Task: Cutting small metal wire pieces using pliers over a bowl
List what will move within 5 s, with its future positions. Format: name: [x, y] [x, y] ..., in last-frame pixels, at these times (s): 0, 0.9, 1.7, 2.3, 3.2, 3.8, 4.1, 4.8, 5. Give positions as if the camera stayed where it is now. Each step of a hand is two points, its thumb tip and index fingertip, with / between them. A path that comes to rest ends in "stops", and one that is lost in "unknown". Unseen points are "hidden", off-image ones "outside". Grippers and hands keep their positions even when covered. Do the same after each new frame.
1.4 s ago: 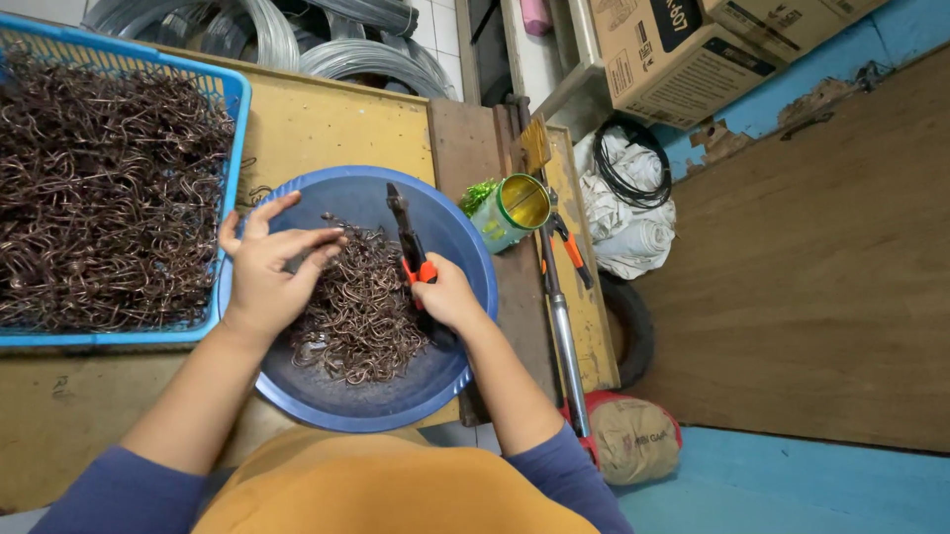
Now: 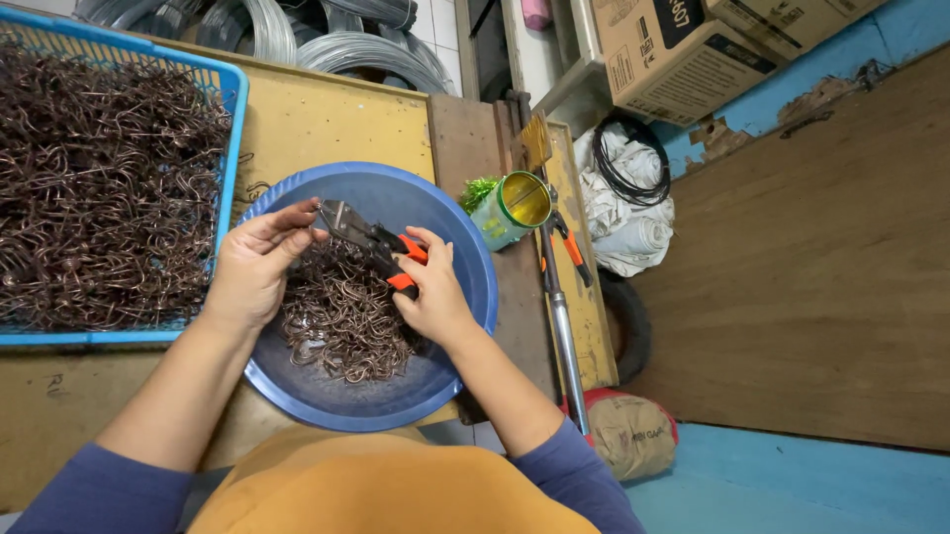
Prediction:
right hand: [400, 297]/[390, 263] [397, 292]/[402, 247] [395, 291]/[411, 249] [390, 290]/[402, 275] [397, 286]/[398, 272] [397, 288]/[399, 266] [396, 288]/[396, 263] [388, 278]/[395, 268] [385, 276]/[395, 267]

